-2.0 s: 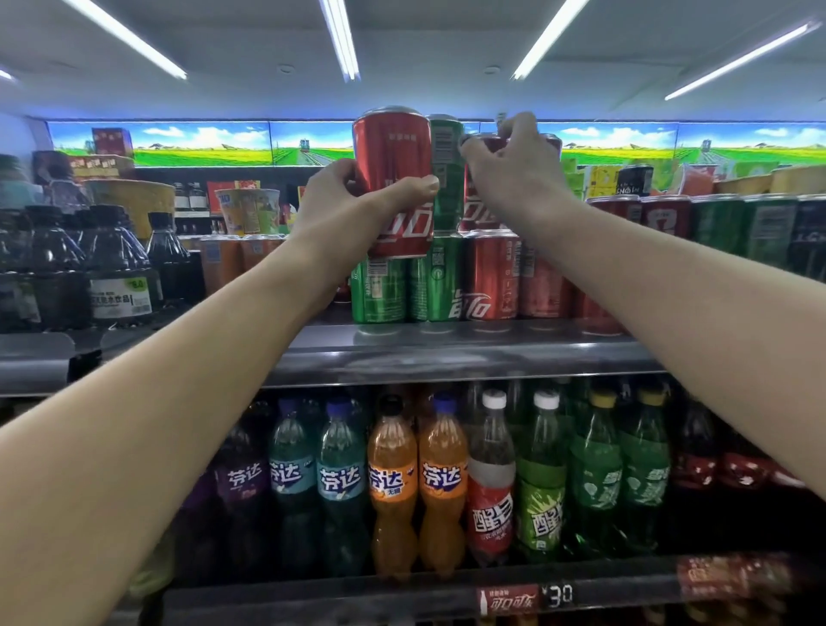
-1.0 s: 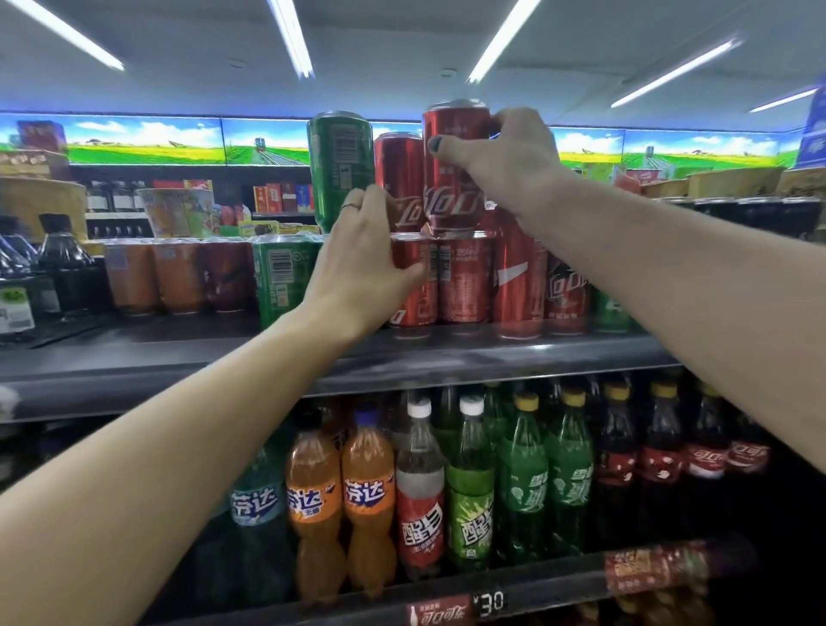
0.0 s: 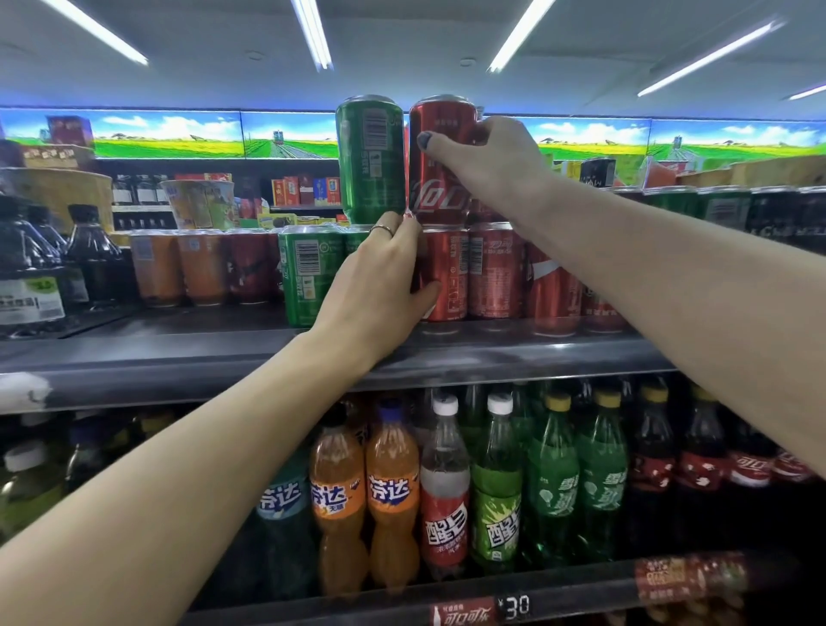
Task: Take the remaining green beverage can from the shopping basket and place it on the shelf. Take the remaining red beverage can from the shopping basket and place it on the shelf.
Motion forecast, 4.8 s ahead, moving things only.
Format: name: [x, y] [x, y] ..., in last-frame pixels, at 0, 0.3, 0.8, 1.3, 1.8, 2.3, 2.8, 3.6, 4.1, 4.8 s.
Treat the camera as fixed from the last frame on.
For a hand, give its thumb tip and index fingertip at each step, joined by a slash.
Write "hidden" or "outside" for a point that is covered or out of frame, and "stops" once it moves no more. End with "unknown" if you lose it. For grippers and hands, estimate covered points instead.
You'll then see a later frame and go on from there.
red cola can with black lettering: hidden hidden hidden outside outside outside outside outside outside [6, 277]
red cola can with black lettering: hidden hidden hidden outside outside outside outside outside outside [139, 257]
left hand: [435, 281]/[416, 255] [431, 275]/[417, 252] [383, 375]/[367, 363] outside outside outside outside outside outside [40, 334]/[22, 250]
right hand: [416, 131]/[442, 160] [417, 134]/[447, 159] [429, 264]/[451, 259] outside outside outside outside outside outside [80, 261]/[123, 246]

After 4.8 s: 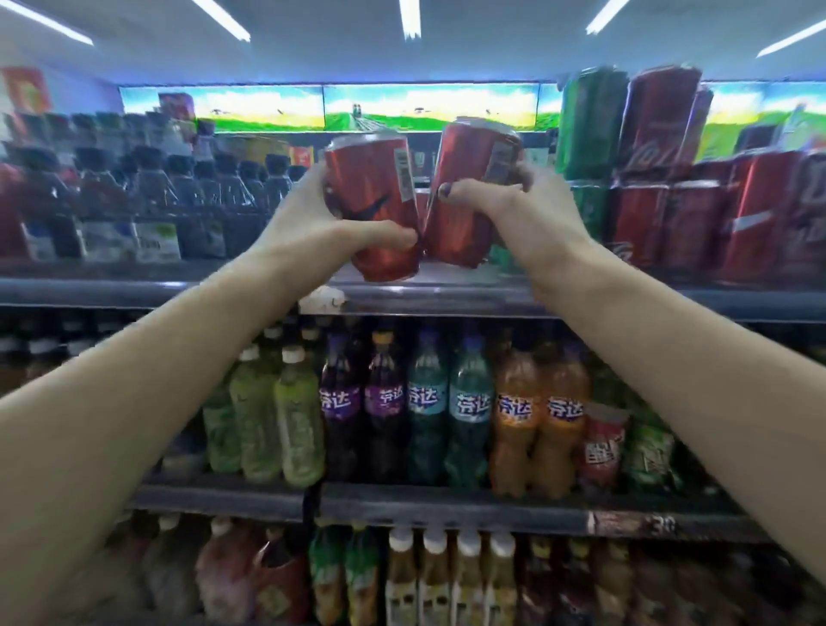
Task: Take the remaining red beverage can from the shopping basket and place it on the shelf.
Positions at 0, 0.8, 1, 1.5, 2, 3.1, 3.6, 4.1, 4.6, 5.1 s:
red cola can with black lettering: [374, 207] [368, 222] [370, 222] [384, 222] [406, 221] [360, 244] stops
red cola can with black lettering: [470, 194] [408, 221] [412, 222] [415, 220] [428, 217] [372, 258] stops
left hand: [409, 245]/[379, 188] [394, 249]/[386, 227] [400, 249]/[392, 230] [398, 249]/[377, 250] [417, 243]/[400, 240] [380, 242]/[376, 237] [315, 606]/[311, 596] outside outside outside
right hand: [443, 194]/[458, 186] [407, 222]/[429, 224] [408, 227]/[458, 211] [433, 235]/[433, 218] [441, 247]/[441, 230] [408, 227]/[402, 212] [331, 532]/[329, 521] outside outside outside

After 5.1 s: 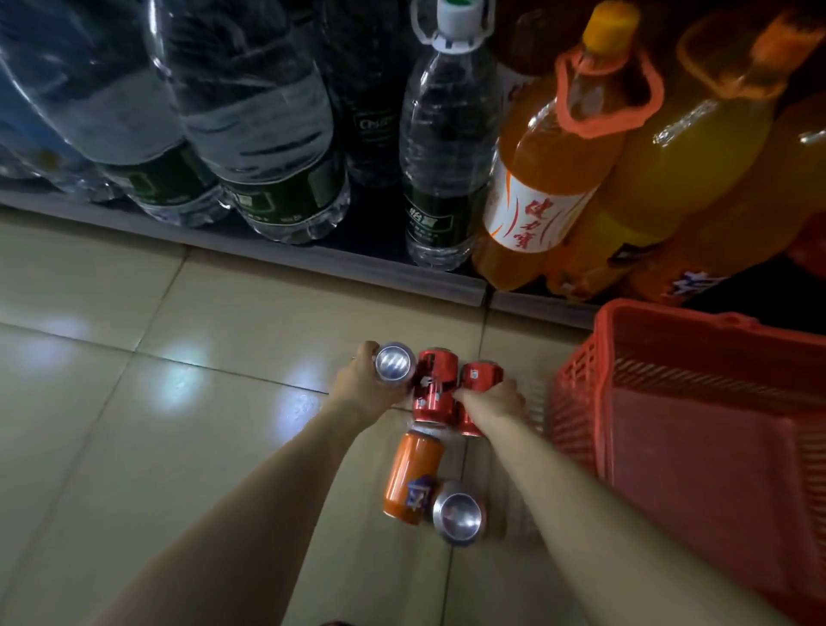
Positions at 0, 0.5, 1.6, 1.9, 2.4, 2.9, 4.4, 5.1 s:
red cola can with black lettering: [394, 369] [372, 358] [401, 293] hidden hidden hidden hidden hidden
red cola can with black lettering: [435, 386] [435, 386] [424, 258] hidden hidden hidden hidden hidden
red cola can with black lettering: [479, 396] [491, 398] [488, 294] hidden hidden hidden hidden hidden
left hand: [407, 390]/[384, 358] [388, 348]/[376, 341] [428, 280]/[424, 269] unknown
right hand: [452, 393]/[493, 387] [471, 394]/[486, 405] [460, 309]/[465, 247] unknown

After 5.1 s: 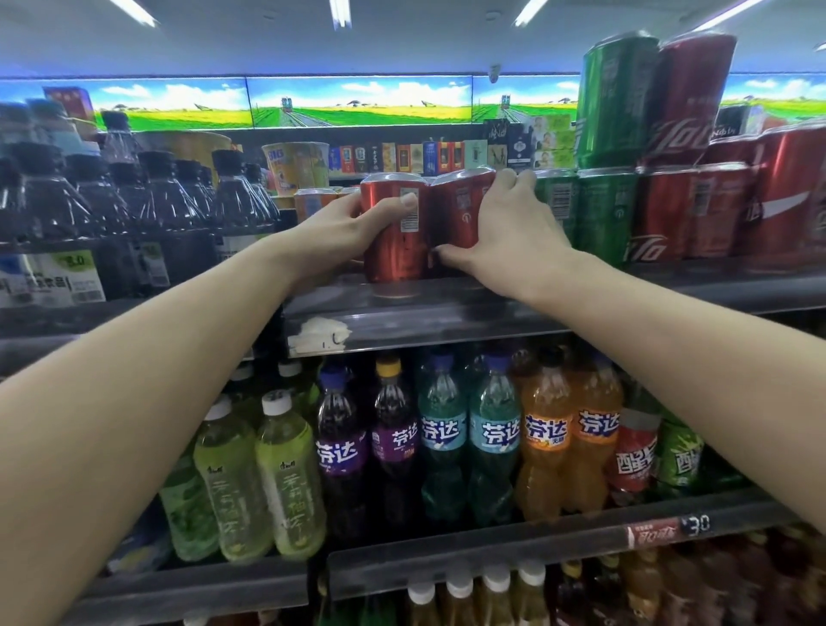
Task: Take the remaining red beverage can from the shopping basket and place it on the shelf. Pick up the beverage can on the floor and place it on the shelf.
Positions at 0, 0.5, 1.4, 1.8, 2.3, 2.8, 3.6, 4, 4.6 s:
red cola can with black lettering: [395, 228] [408, 225] [427, 226] [453, 225] [479, 225] [489, 231] hidden hidden hidden
left hand: [420, 198]/[411, 213] [441, 196]/[428, 210] [460, 199]/[441, 213] [497, 201]/[459, 216] [472, 253]/[457, 246] [438, 241]/[440, 236] outside outside outside
right hand: [437, 249]/[504, 175] [477, 241]/[500, 171] [474, 242]/[464, 221] [512, 205]/[501, 180] [478, 254]/[506, 196] [499, 252]/[495, 168] outside outside outside

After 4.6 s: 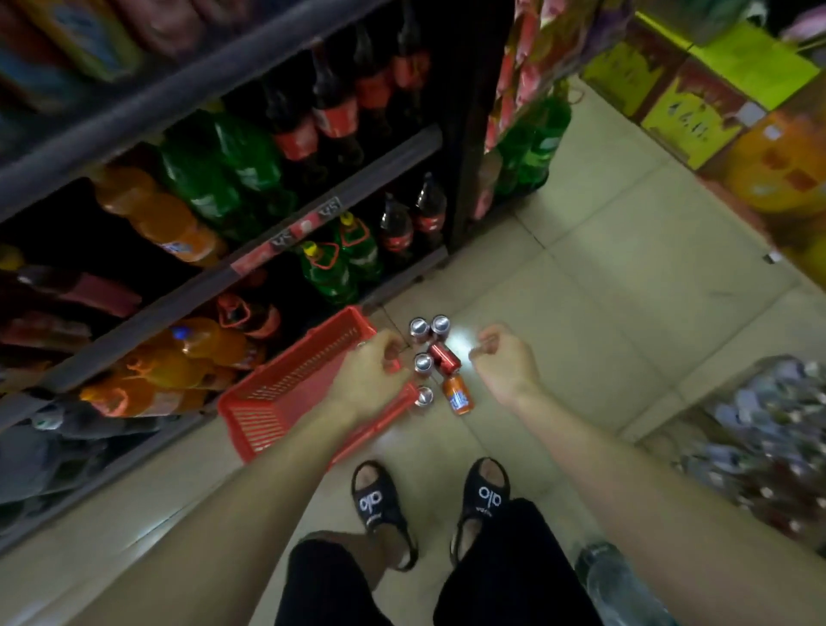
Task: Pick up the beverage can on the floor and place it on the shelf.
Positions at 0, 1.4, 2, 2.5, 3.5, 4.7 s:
red cola can with black lettering: [444, 358] [442, 356] [462, 335] stops
left hand: [416, 372]/[406, 355] [444, 341]/[444, 312] [432, 336]/[418, 319] [428, 330]/[405, 314] [429, 335]/[417, 319] [450, 332]/[439, 313]
right hand: [476, 352]/[475, 342] [444, 370]/[450, 354] [455, 339]/[467, 324] [448, 335]/[464, 322] [451, 340]/[463, 323] [453, 345]/[459, 329]

